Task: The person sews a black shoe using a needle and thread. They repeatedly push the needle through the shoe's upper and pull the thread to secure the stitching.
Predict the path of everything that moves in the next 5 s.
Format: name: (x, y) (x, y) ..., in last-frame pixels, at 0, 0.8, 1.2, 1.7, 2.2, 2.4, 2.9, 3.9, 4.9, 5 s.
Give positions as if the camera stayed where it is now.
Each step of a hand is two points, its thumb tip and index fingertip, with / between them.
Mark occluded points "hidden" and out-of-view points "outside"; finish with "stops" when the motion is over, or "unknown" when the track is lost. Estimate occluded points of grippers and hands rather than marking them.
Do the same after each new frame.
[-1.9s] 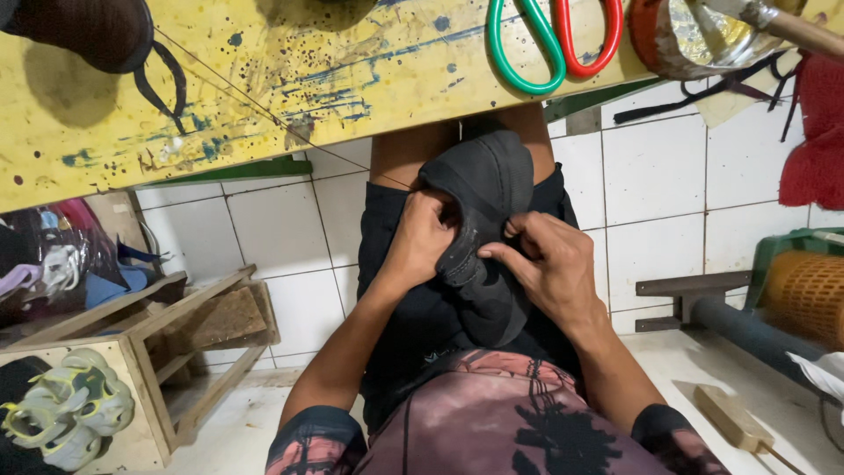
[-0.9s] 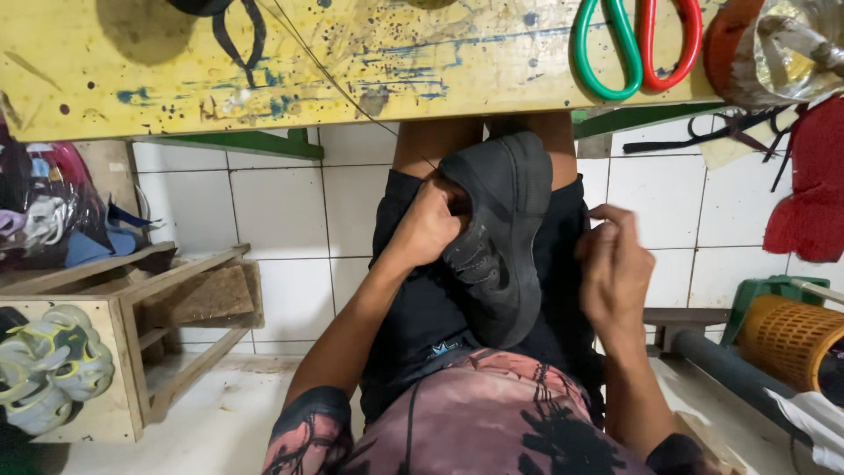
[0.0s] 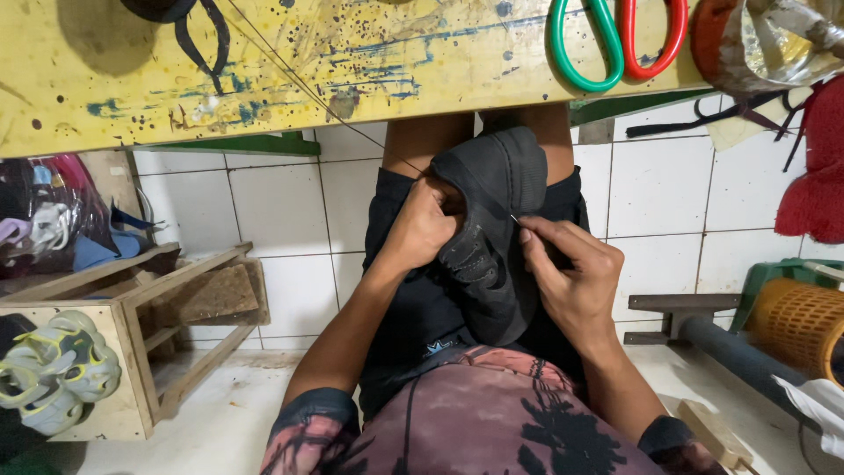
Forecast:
black shoe: (493, 232) (493, 235) (498, 234) (491, 237) (502, 245) (501, 244) (502, 241) (500, 238) (456, 248) (446, 243)
left hand: (474, 209)/(488, 209) (479, 205)/(486, 211) (473, 210)/(478, 219) (480, 205)/(477, 214) (471, 232)/(471, 223) (470, 214)/(472, 214) (480, 215)/(486, 211) (484, 214)/(480, 214) (445, 235)/(437, 233) (435, 239)/(428, 237)
right hand: (524, 230)/(517, 223) (522, 228)/(516, 220) (527, 220)/(522, 215) (511, 213)/(524, 210) (535, 233)/(541, 225) (535, 231)/(537, 223) (534, 231)/(533, 218) (551, 225)/(545, 232) (497, 222)/(479, 216) (484, 217)/(470, 207)

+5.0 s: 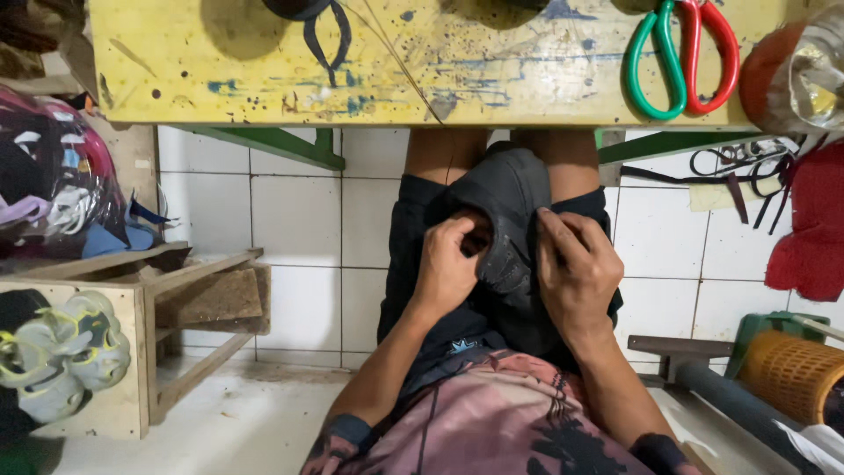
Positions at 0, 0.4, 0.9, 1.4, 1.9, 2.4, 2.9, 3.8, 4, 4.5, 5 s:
black shoe: (509, 244) (480, 225) (449, 224) (484, 235) (523, 242) stops
sewing awl needle: hidden hidden hidden hidden (644, 275) hidden hidden hidden hidden hidden (551, 221)
brown thread: (427, 106) (428, 106) (421, 109) (399, 116) (373, 113) (374, 112) (388, 115) (393, 115) stops
left hand: (496, 241)/(488, 239) (466, 233)/(463, 226) (439, 230)/(439, 225) (480, 230)/(471, 235) (498, 224)/(484, 236) (505, 223)/(496, 242) (479, 209)/(488, 202) (513, 220)/(506, 231) (523, 215)/(515, 227) stops
right hand: (551, 221)/(540, 210) (517, 206)/(506, 200) (477, 190)/(472, 182) (508, 199)/(510, 193) (663, 287)/(654, 287) (552, 271)/(585, 214) (529, 262)/(556, 265) (526, 257)/(548, 243) (546, 255)/(560, 225) (579, 256)/(573, 232) (555, 231)/(548, 222)

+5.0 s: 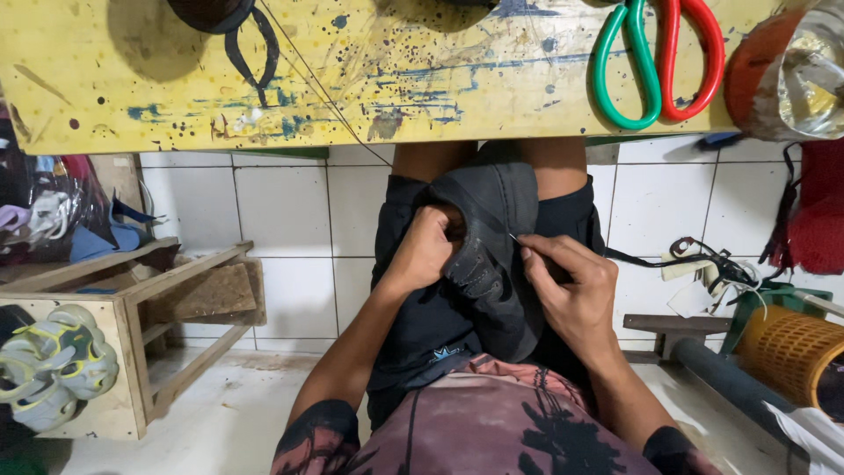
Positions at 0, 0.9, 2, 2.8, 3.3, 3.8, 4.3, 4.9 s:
black shoe: (493, 255) (492, 258) (492, 264) (492, 268) (498, 272) (501, 267) stops
brown thread: (343, 121) (341, 121) (318, 107) (318, 98) (332, 101) (334, 100) (336, 110) (333, 109)
left hand: (487, 233)/(482, 244) (484, 234)/(471, 247) (482, 242)/(470, 242) (481, 231)/(472, 244) (485, 243)/(485, 253) (490, 244)/(489, 238) (470, 229)/(455, 250) (475, 225)/(467, 245)
right hand: (522, 248)/(514, 240) (521, 243)/(517, 236) (510, 237)/(521, 233) (524, 248)/(523, 244) (520, 247)/(520, 249) (529, 244)/(534, 236) (535, 257)/(528, 263) (538, 286)/(550, 206)

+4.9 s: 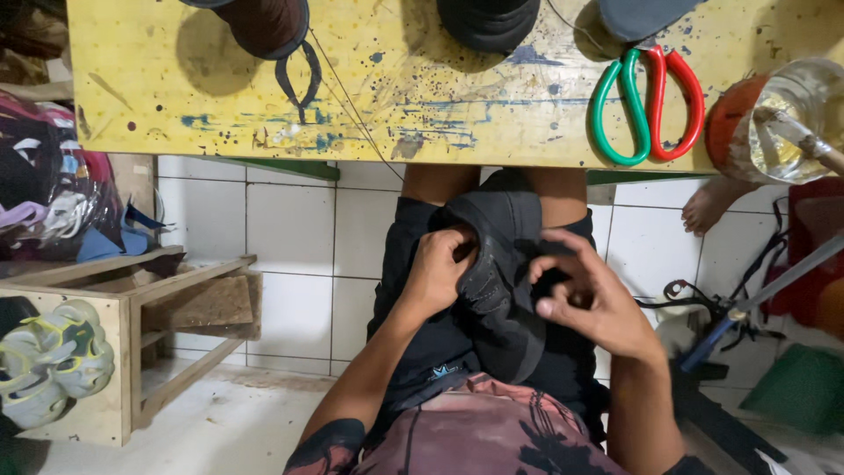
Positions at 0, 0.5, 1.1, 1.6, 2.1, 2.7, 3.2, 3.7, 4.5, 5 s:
left hand: (483, 243)/(475, 261) (470, 242)/(466, 259) (470, 247)/(455, 268) (474, 241)/(460, 269) (475, 242)/(468, 270) (371, 233)/(390, 244) (493, 260)/(483, 259) (496, 249)/(489, 258) (499, 251)/(491, 262) (500, 256)/(488, 267)
right hand: (540, 303)/(553, 230) (541, 266)/(537, 261) (554, 295)/(545, 304) (598, 342)/(594, 328) (598, 336)/(597, 340) (505, 299)/(548, 299) (505, 295)/(532, 260) (501, 296)/(521, 272) (537, 285)/(530, 265) (533, 273)/(524, 262)

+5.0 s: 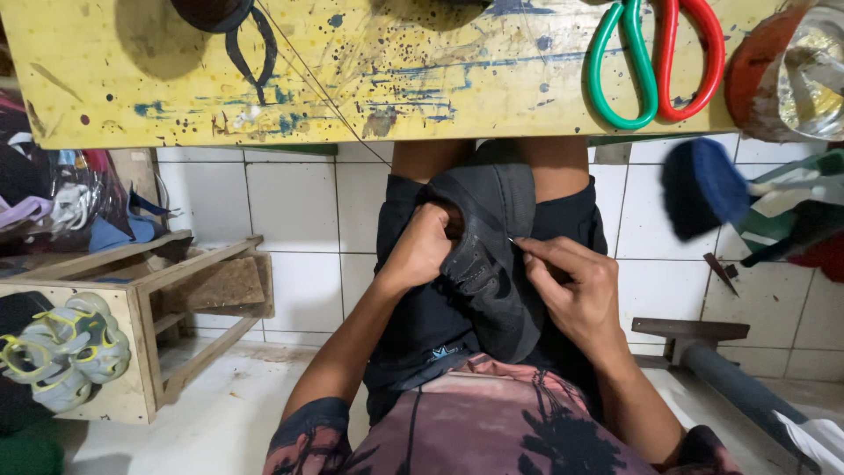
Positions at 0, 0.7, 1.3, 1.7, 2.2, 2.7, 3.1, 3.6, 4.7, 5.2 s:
brown thread: (335, 111) (333, 112) (319, 95) (314, 93) (312, 89) (321, 94) (321, 93) (324, 104) (334, 113) (333, 112)
left hand: (489, 237)/(476, 250) (488, 234)/(464, 246) (476, 243)/(462, 251) (457, 234)/(464, 236) (479, 237)/(473, 247) (482, 239)/(479, 243) (474, 242)/(465, 252) (474, 253)/(451, 261) (481, 254)/(447, 258) (483, 255)/(449, 260)
right hand: (523, 255)/(513, 244) (515, 245)/(510, 239) (508, 252)/(517, 244) (519, 258)/(519, 248) (518, 254)/(518, 244) (520, 246)/(526, 252) (568, 253)/(563, 243) (536, 252)/(528, 259) (526, 239)/(520, 238) (515, 247)/(520, 244)

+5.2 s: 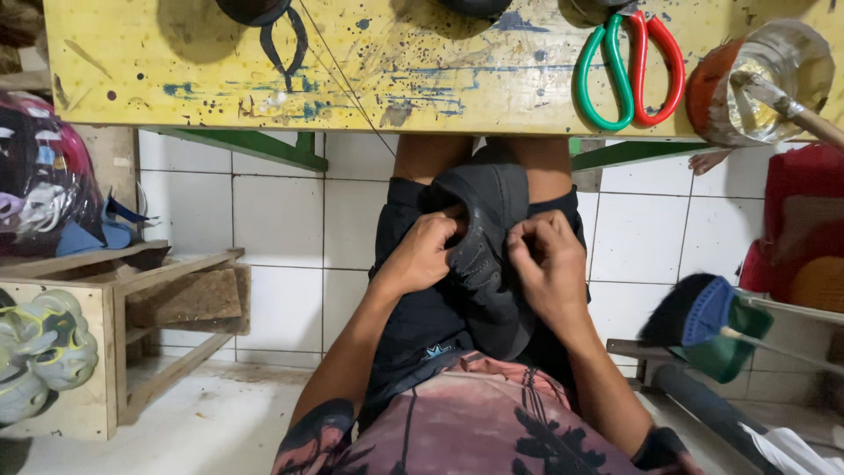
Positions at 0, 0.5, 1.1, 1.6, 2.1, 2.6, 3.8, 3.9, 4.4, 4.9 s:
black shoe: (489, 255) (491, 254) (496, 257) (488, 251) (492, 251) (490, 252) (499, 251) (495, 250) (469, 250) (471, 246)
brown thread: (356, 100) (352, 101) (348, 99) (346, 96) (366, 97) (371, 96) (351, 119) stops
left hand: (480, 248)/(448, 252) (474, 246)/(441, 254) (467, 236)/(444, 258) (353, 206)/(355, 252) (487, 235)/(469, 241) (488, 226)/(468, 246) (512, 266)/(482, 239) (497, 254)/(475, 261) (465, 257)/(458, 268) (469, 255)/(463, 263)
right hand: (511, 237)/(516, 235) (563, 288)/(571, 299) (615, 266)/(624, 246) (495, 276)/(526, 276) (498, 269)/(527, 219) (495, 276)/(512, 264) (590, 257)/(574, 232) (569, 272)/(547, 249) (502, 269)/(490, 256) (504, 262)/(492, 251)

